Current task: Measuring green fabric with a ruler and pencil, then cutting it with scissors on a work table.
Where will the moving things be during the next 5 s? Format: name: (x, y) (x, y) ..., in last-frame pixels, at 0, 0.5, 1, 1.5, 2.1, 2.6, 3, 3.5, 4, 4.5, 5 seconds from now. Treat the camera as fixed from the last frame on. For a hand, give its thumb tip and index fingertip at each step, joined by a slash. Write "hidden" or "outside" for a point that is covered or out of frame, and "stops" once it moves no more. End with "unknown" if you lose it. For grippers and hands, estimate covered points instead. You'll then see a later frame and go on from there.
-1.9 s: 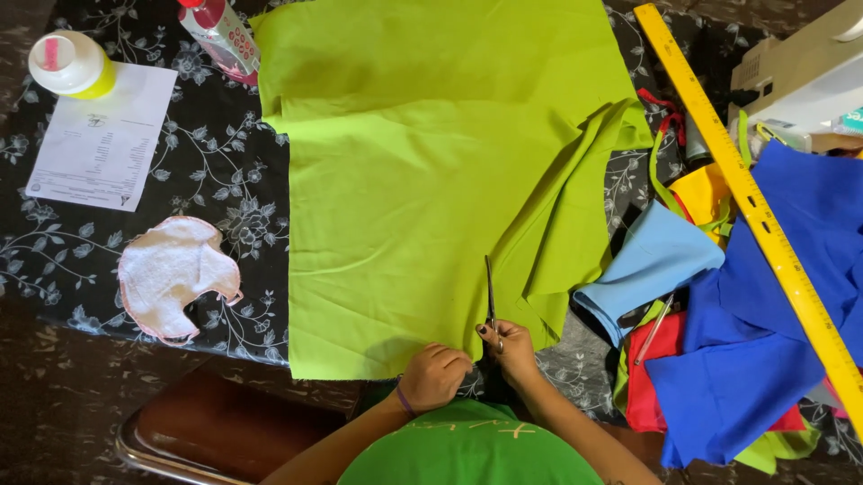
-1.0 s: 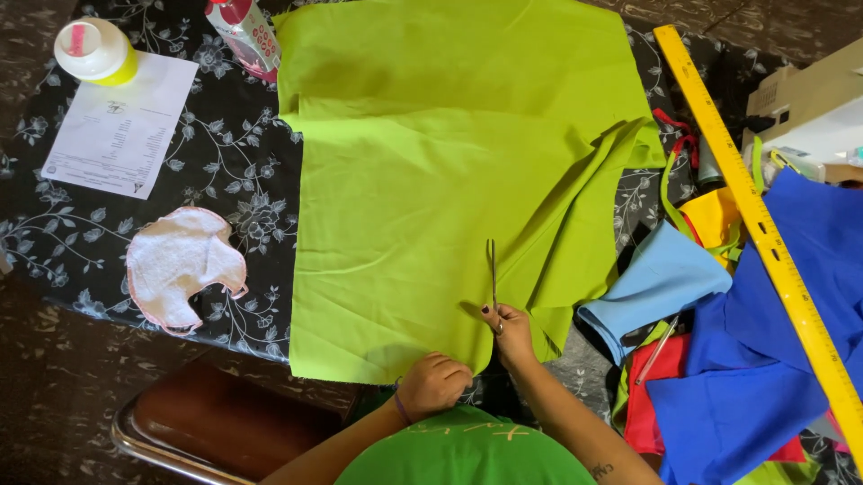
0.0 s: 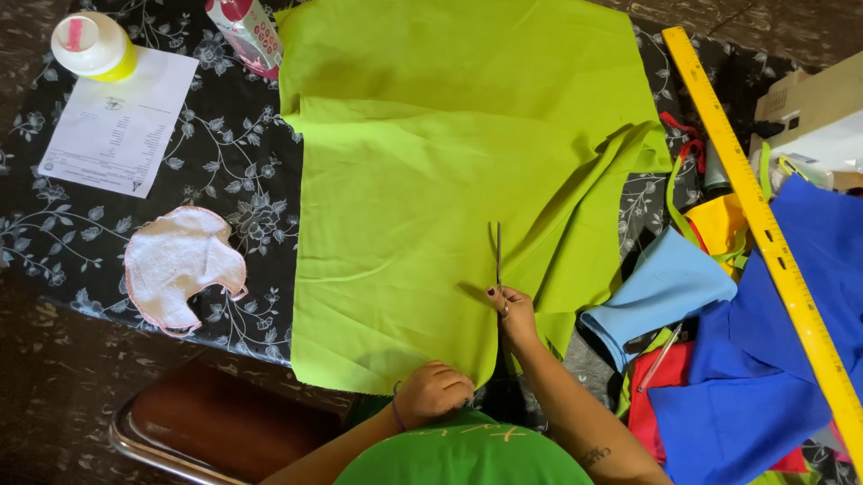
metal scissors: (499, 275) (498, 273) (497, 275) (501, 253) (499, 257) (497, 253) (498, 237) (495, 239) (498, 231) stops
left hand: (469, 388)/(469, 396) (469, 389)/(468, 398) (469, 392)/(468, 399) (471, 419)/(468, 409) (470, 422)/(467, 409) (466, 421)/(465, 411) (466, 423)/(464, 414) (464, 424)/(465, 415) (461, 429)/(461, 419) (459, 427)/(443, 421) (458, 425)/(445, 424)
right hand: (487, 287)/(503, 308) (484, 286)/(495, 306) (481, 289)/(505, 308) (489, 268)/(505, 290) (486, 271)/(499, 289) (484, 269)/(492, 281) (487, 250)/(506, 273) (480, 254)/(489, 270) (484, 245)/(498, 265) (483, 242)/(504, 263) (478, 248)/(500, 265)

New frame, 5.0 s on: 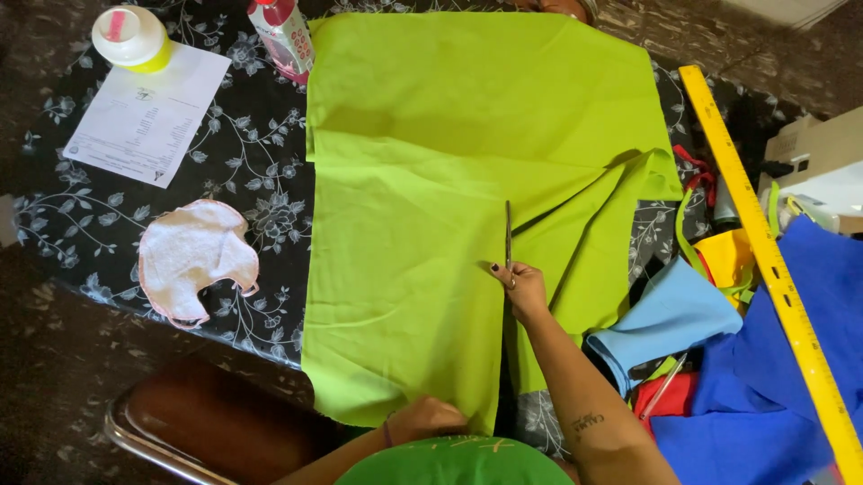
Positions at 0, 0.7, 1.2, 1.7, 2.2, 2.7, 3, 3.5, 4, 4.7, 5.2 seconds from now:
metal scissors: (508, 248) (508, 343) (499, 388) (543, 357) (647, 176) (605, 115) (613, 111) (531, 288) (521, 290) (512, 261) (513, 257)
large lime green fabric: (469, 210) (466, 214) (457, 233) (473, 218) (479, 207) (486, 170) (489, 170) (491, 173) (477, 170) stops
left hand: (463, 439)/(450, 437) (361, 350)/(329, 321) (306, 390)/(294, 373) (387, 329)/(364, 286) (389, 170)/(375, 148) (435, 138)/(407, 102) (442, 131)/(406, 93) (470, 259)/(445, 211) (434, 270)/(410, 221) stops
right hand: (492, 263)/(513, 282) (483, 368)/(492, 364) (481, 420)/(494, 405) (548, 394)/(565, 375) (627, 211)/(648, 194) (587, 145)/(621, 123) (592, 139)/(623, 118) (531, 313)/(524, 308) (518, 318)/(512, 314) (502, 283)/(500, 283) (504, 281)/(504, 283)

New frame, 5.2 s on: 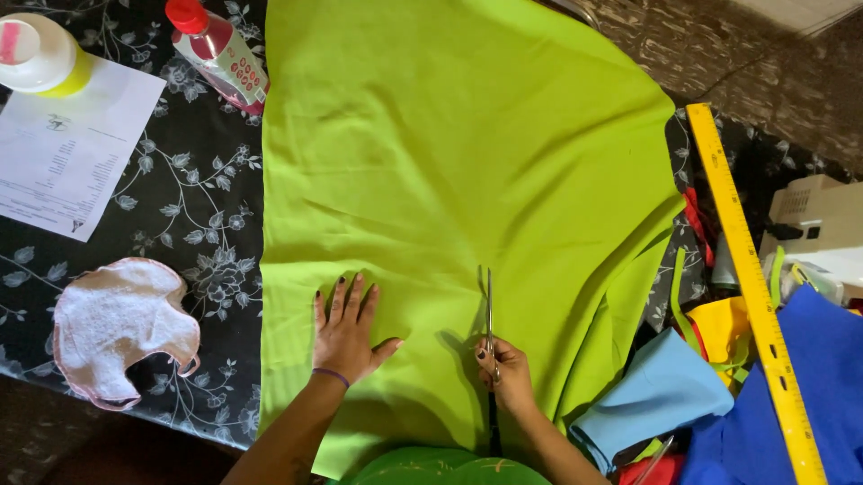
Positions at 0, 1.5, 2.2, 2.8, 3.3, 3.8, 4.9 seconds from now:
metal scissors: (489, 323) (487, 322) (488, 291) (487, 291) (488, 270) (486, 260) (485, 238)
right hand: (478, 352)/(479, 352) (473, 349)/(484, 357) (476, 312)/(480, 322) (471, 313)/(478, 320) (477, 293)/(480, 302) (477, 281)/(481, 292) (475, 258)/(481, 269)

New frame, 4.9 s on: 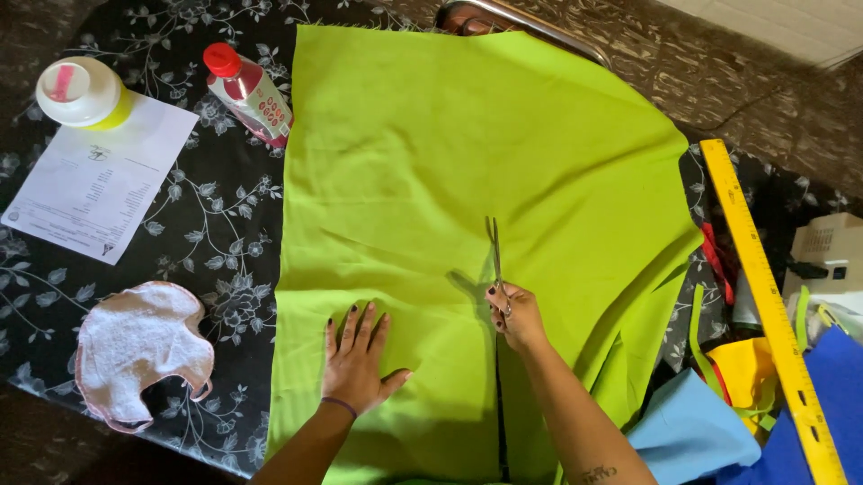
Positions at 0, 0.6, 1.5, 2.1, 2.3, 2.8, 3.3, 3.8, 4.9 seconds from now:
metal scissors: (498, 269) (497, 269) (497, 244) (496, 220) (496, 221) (495, 223) (497, 202) (495, 202) (493, 177)
right hand: (487, 290)/(493, 301) (483, 288)/(493, 298) (485, 261)/(494, 275) (488, 234)/(492, 250) (487, 236)/(491, 248) (482, 238)/(489, 249) (488, 214)/(492, 233) (483, 213)/(486, 224) (482, 189)/(485, 201)

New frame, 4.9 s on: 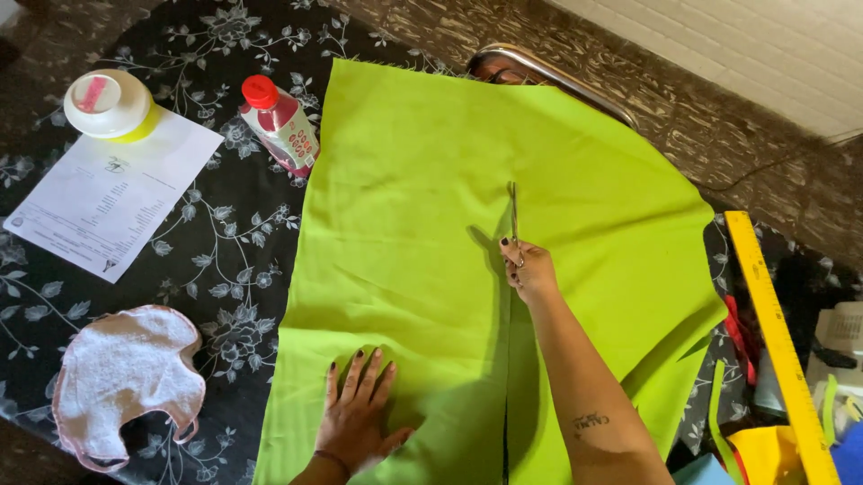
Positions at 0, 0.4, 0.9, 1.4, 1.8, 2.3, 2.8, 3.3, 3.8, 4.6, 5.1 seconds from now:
metal scissors: (515, 228) (515, 225) (518, 204) (516, 208) (518, 186) (518, 184) (516, 186) (516, 175) (516, 165) (517, 149) (516, 150)
left hand: (413, 429)/(392, 364) (413, 430)/(393, 365) (411, 432)/(393, 366) (412, 431)/(394, 365) (415, 431)/(393, 364) (415, 432)/(393, 364) (414, 432)/(393, 364) (415, 429)/(394, 363) (416, 430)/(393, 361) (388, 388)/(393, 363) (406, 400)/(392, 363)
right hand: (503, 239)/(504, 251) (502, 237)/(504, 248) (507, 214)/(510, 234) (501, 221)/(503, 230) (507, 197)/(508, 216) (506, 191)/(508, 212) (501, 195)/(505, 209) (503, 185)/(503, 204) (504, 175)/(506, 192) (505, 159)/(507, 178) (500, 162)/(502, 172)

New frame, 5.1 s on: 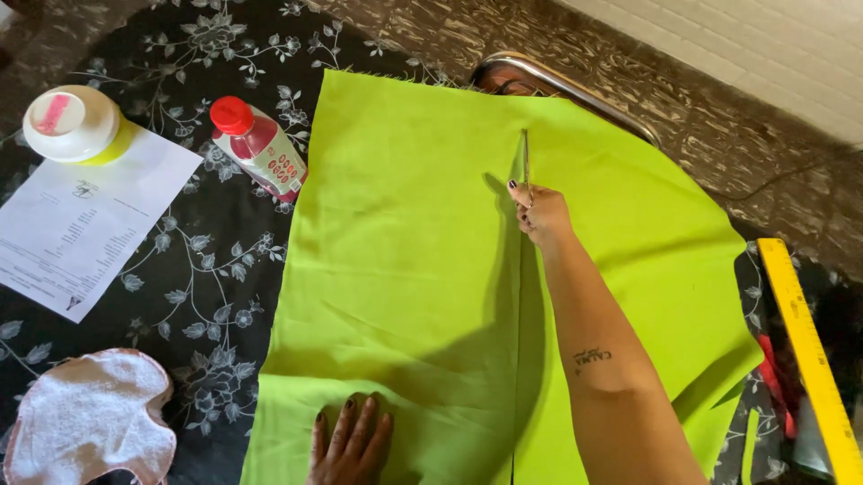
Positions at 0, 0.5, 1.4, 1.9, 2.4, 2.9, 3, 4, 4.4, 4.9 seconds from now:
metal scissors: (526, 171) (529, 152) (530, 133) (529, 134) (497, 297) outside outside outside stops
left hand: (403, 454)/(388, 413) (386, 436)/(389, 413) (385, 434)/(390, 413) (383, 435)/(390, 414) (409, 464)/(390, 414) (409, 484)/(383, 411) outside/(402, 455) outside outside outside
right hand: (509, 185)/(511, 194) (515, 160)/(516, 181) (512, 140)/(517, 162) (508, 146)/(514, 158) (482, 328)/(500, 327) outside outside outside outside outside

